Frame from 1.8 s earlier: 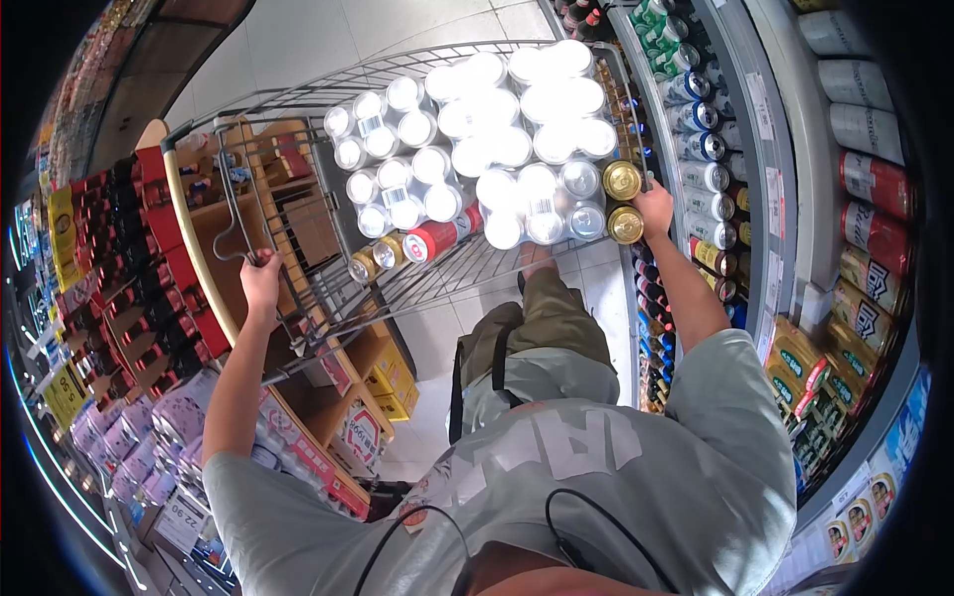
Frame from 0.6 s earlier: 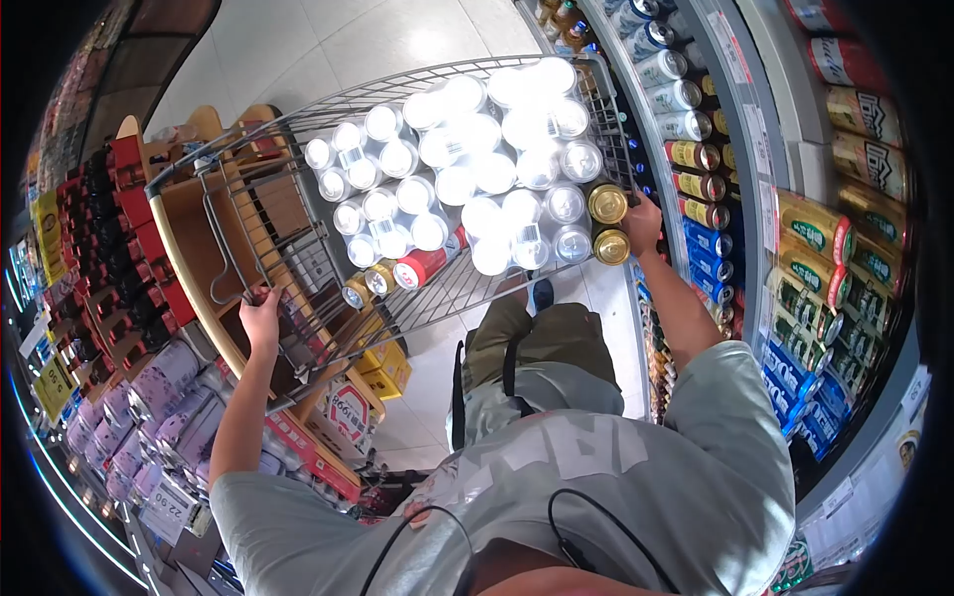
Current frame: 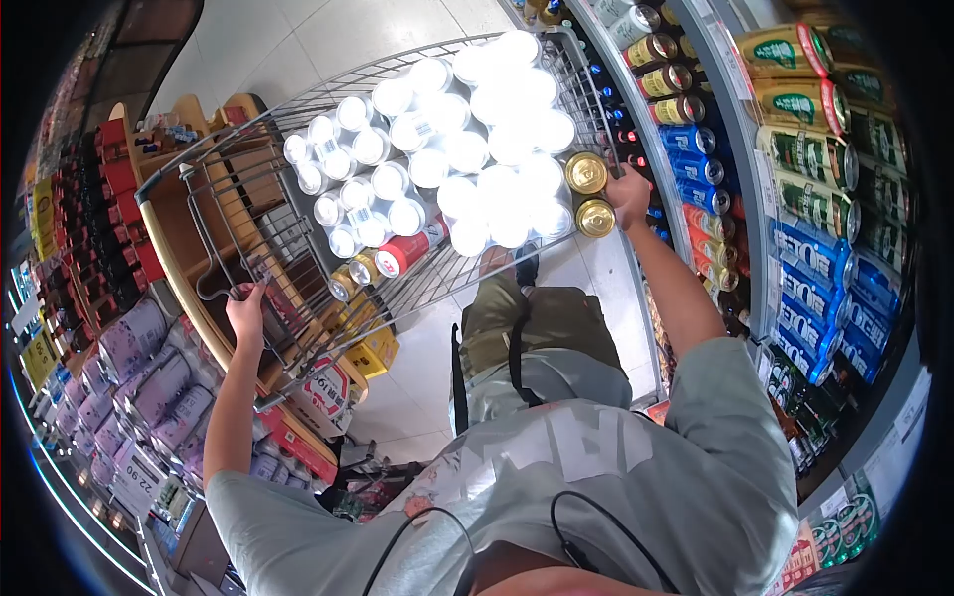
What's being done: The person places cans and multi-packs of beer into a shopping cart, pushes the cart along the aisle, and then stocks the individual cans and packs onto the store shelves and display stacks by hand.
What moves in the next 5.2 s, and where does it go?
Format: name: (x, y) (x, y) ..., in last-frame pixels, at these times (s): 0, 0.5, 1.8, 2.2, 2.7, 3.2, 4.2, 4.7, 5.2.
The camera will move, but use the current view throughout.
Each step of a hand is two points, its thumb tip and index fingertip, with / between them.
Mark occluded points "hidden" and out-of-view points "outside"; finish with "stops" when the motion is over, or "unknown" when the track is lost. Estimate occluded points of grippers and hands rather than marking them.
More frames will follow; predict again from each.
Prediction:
wire shopping cart: (395, 194) (453, 273) (539, 388) (557, 417) (550, 440) (533, 470) (569, 503) (588, 469) (595, 481)
left hand: (259, 281)/(255, 289) (298, 327)/(293, 333) (366, 360)/(357, 364) (406, 385)/(397, 386) (416, 404)/(407, 401) (418, 432)/(410, 431) (494, 448)/(490, 445) (535, 456)/(535, 453) (538, 457)/(538, 458)
right hand: (606, 170)/(613, 168) (628, 230)/(634, 226) (622, 364)/(624, 363) (613, 400)/(613, 399) (602, 418)/(602, 418) (589, 430)/(591, 427) (576, 476)/(576, 468) (514, 492)/(510, 487) (525, 520)/(526, 513)

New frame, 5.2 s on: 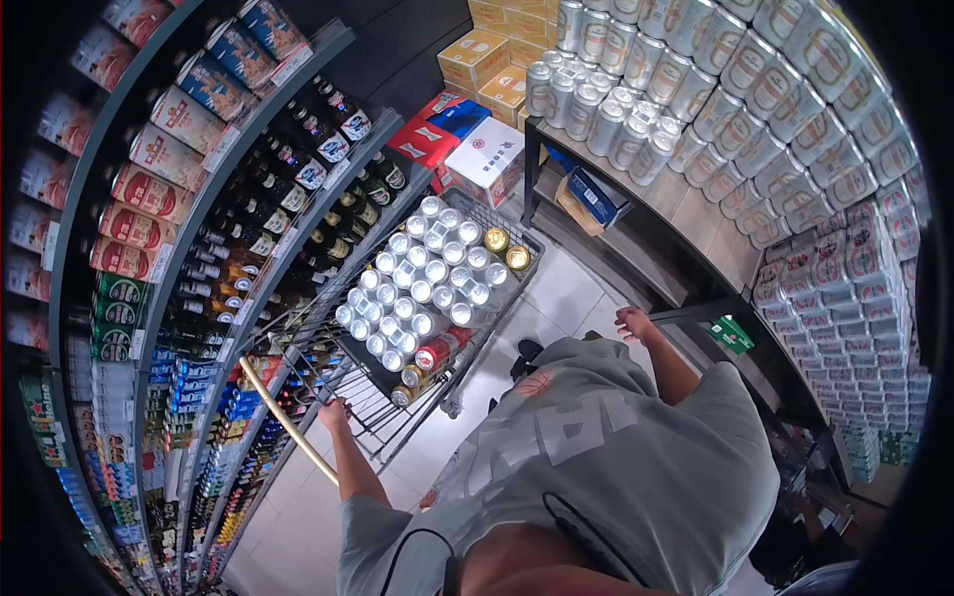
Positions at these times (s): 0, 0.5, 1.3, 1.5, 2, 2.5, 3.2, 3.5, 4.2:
six-pack of silver beer cans: (634, 134) (634, 134) (632, 131) (644, 134) (688, 168) (670, 180) (443, 242) (358, 289) (350, 291)
left hand: (343, 398)/(340, 399) (333, 402)/(335, 409) (590, 199)/(582, 178) (616, 149)/(609, 128) (673, 138)/(664, 141) (644, 165)/(638, 160) (416, 278)/(406, 291) (325, 317)/(327, 331) (322, 322)/(325, 322)
right hand: (618, 315)/(616, 314) (660, 240)/(654, 237) (657, 141)/(665, 148) (669, 150)/(676, 157) (715, 192)/(713, 197) (700, 190)/(708, 202) (464, 205)/(468, 203) (373, 263)/(371, 262) (356, 276)/(359, 272)

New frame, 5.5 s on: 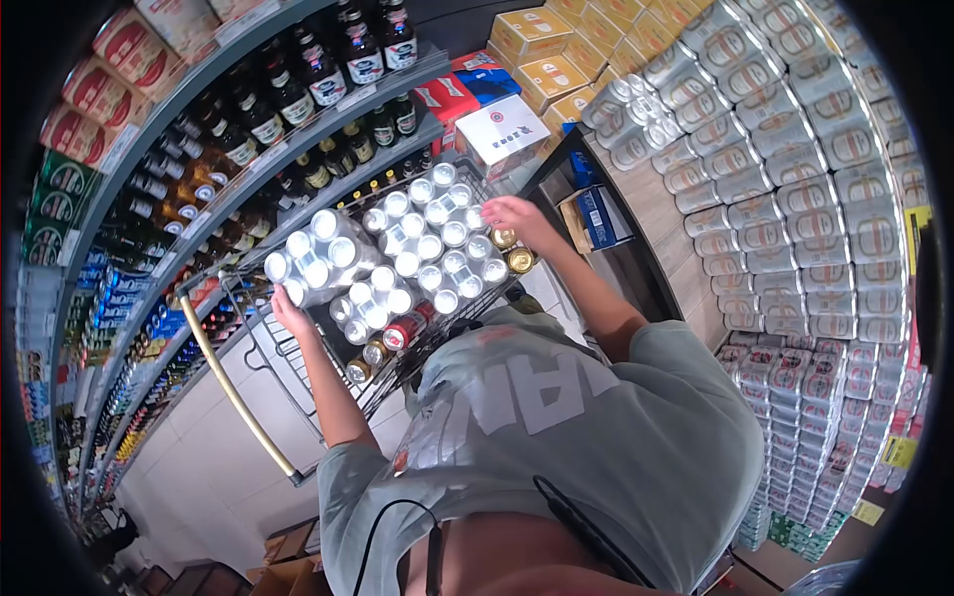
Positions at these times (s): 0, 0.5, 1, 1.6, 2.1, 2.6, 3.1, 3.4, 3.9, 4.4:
six-pack of silver beer cans: (630, 119) (630, 119) (635, 118) (653, 143) (680, 202) (682, 207) (654, 208) (557, 218) (377, 319) (371, 302)
left hand: (276, 288)/(284, 282) (298, 308)/(302, 306) (490, 212)/(485, 209) (632, 167)/(633, 165) (687, 171)/(675, 163) (684, 178)/(674, 174) (640, 192)/(632, 188) (525, 233)/(516, 237) (331, 357)/(335, 359) (325, 331)/(328, 333)
right hand: (495, 207)/(485, 207) (677, 155)/(664, 159) (663, 137)/(665, 145) (678, 174)/(684, 178) (705, 243)/(711, 242) (713, 239)/(714, 244) (699, 220)/(703, 224) (611, 212)/(623, 209) (406, 299)/(417, 291) (393, 283)/(403, 278)

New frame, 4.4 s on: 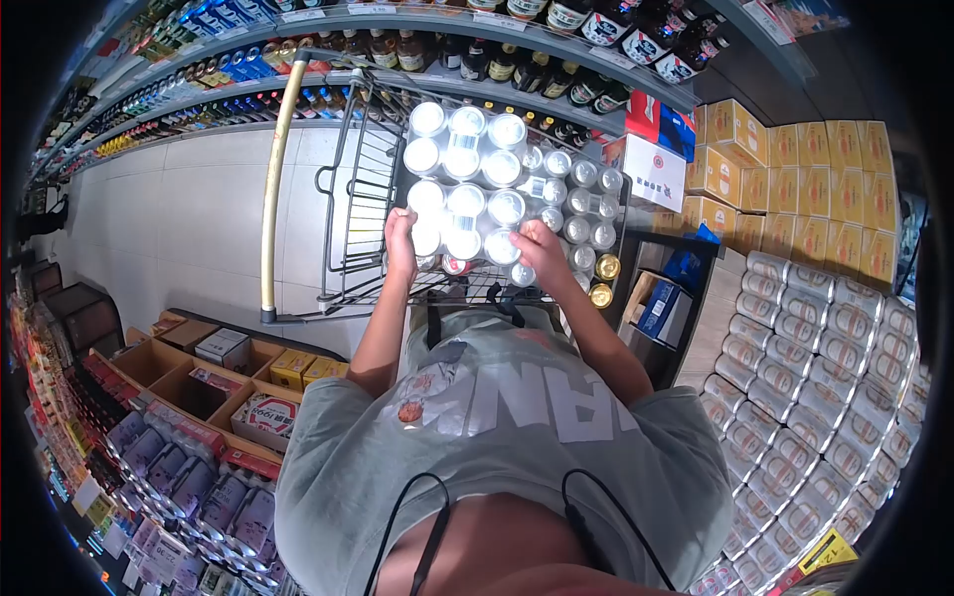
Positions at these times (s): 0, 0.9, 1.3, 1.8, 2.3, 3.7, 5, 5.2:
wire shopping cart: (455, 194) (462, 207) (456, 210) (432, 217) (403, 218) (292, 212) (206, 209) (195, 208)
six-pack of silver beer cans: (464, 222) (299, 278) stops
left hand: (410, 215)/(410, 219) (335, 231)/(331, 240) (327, 230)/(327, 243) (298, 253)/(302, 259) (278, 265)/(279, 273) (197, 277)/(199, 285) (139, 275)/(142, 278) (132, 273)/(134, 276)
right hand: (513, 236)/(523, 239) (631, 238)/(626, 241) (606, 229)/(602, 234) (587, 229)/(590, 232) (563, 221)/(566, 222) (435, 161)/(440, 161) (297, 132)/(302, 129) (280, 126)/(285, 123)

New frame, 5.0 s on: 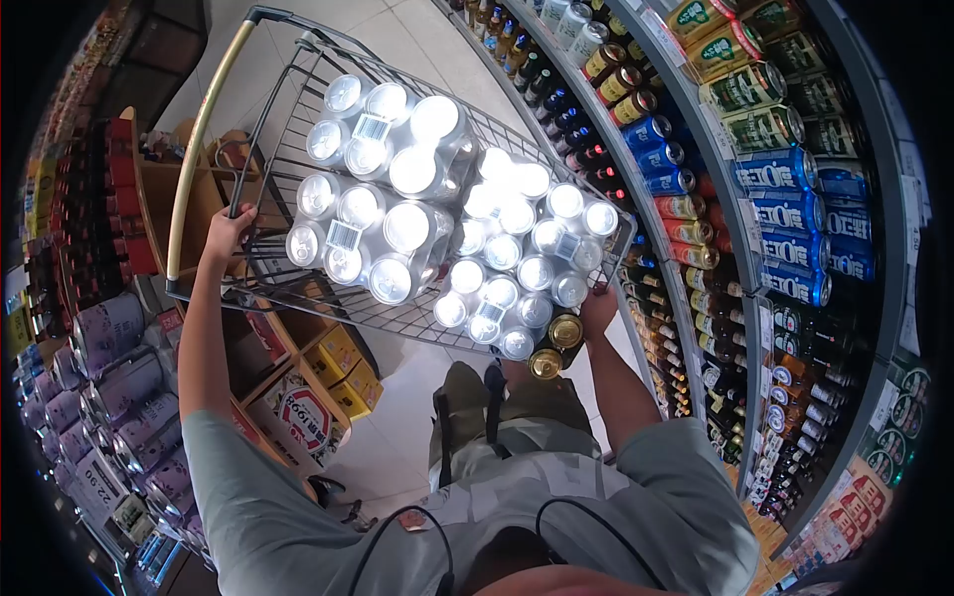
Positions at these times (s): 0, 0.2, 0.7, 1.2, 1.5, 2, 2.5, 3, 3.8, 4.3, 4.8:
wire shopping cart: (417, 216) (403, 192) (380, 130) (358, 95) (356, 72) (349, 41) (335, 13) (329, 4) stops
gold beer can: hidden hidden hidden hidden hidden hidden (276, 20) (276, 20) (288, 29) (290, 38) hidden
left hand: (254, 207)/(253, 210) (242, 185)/(243, 188) (225, 143)/(227, 144) (217, 110)/(221, 110) (224, 87)/(227, 91) (225, 64)/(229, 67) (222, 50)/(227, 51) (228, 43)/(231, 44) (310, 33)/(295, 20) (310, 43)/(298, 32) (316, 39)/(305, 24)
right hand: (592, 289)/(596, 289) (583, 253)/(589, 254) (566, 165)/(575, 166) (543, 87)/(549, 88) (532, 45)/(538, 43) outside outside outside outside (471, 24)/(469, 24) (508, 88)/(510, 91)

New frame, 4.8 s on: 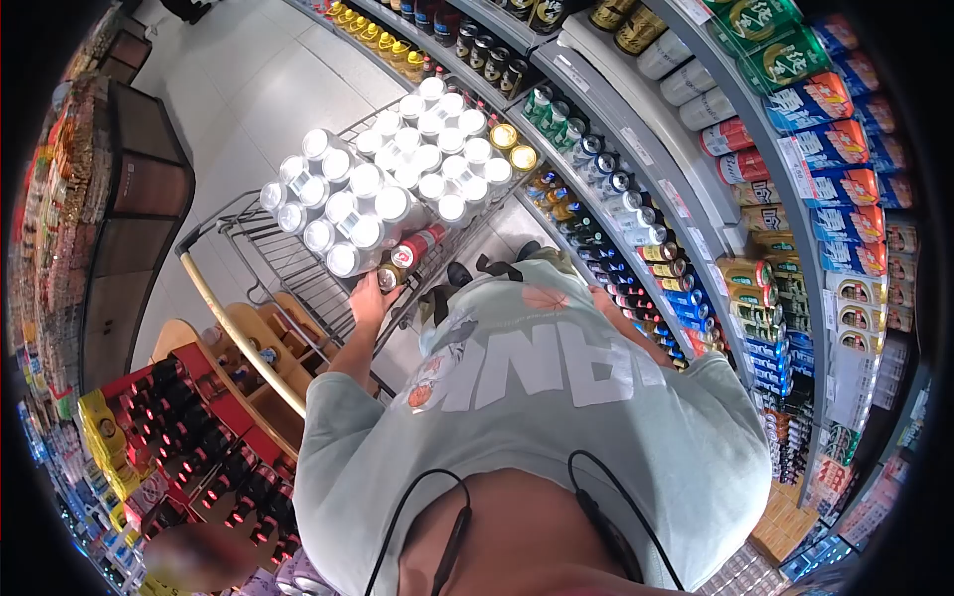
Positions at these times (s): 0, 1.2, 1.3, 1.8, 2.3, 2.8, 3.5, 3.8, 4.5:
gold beer can: (391, 276) (399, 294) (398, 291) (403, 294) (413, 282) (528, 238) (762, 238) (773, 259) (775, 267)
left hand: (401, 289)/(373, 268) (388, 318)/(373, 282) (386, 315)/(371, 279) (389, 318)/(369, 283) (396, 307)/(379, 271) (469, 271)/(469, 216) (719, 222)/(739, 203) (736, 242)/(760, 229) (753, 258)/(768, 252)
right hand: (577, 295)/(576, 292) (576, 282)/(572, 280) (580, 285)/(576, 281) (594, 289)/(589, 290) (601, 266)/(597, 266) (611, 300)/(607, 298) (662, 316)/(662, 311) (718, 300)/(720, 291) (752, 263)/(774, 238)

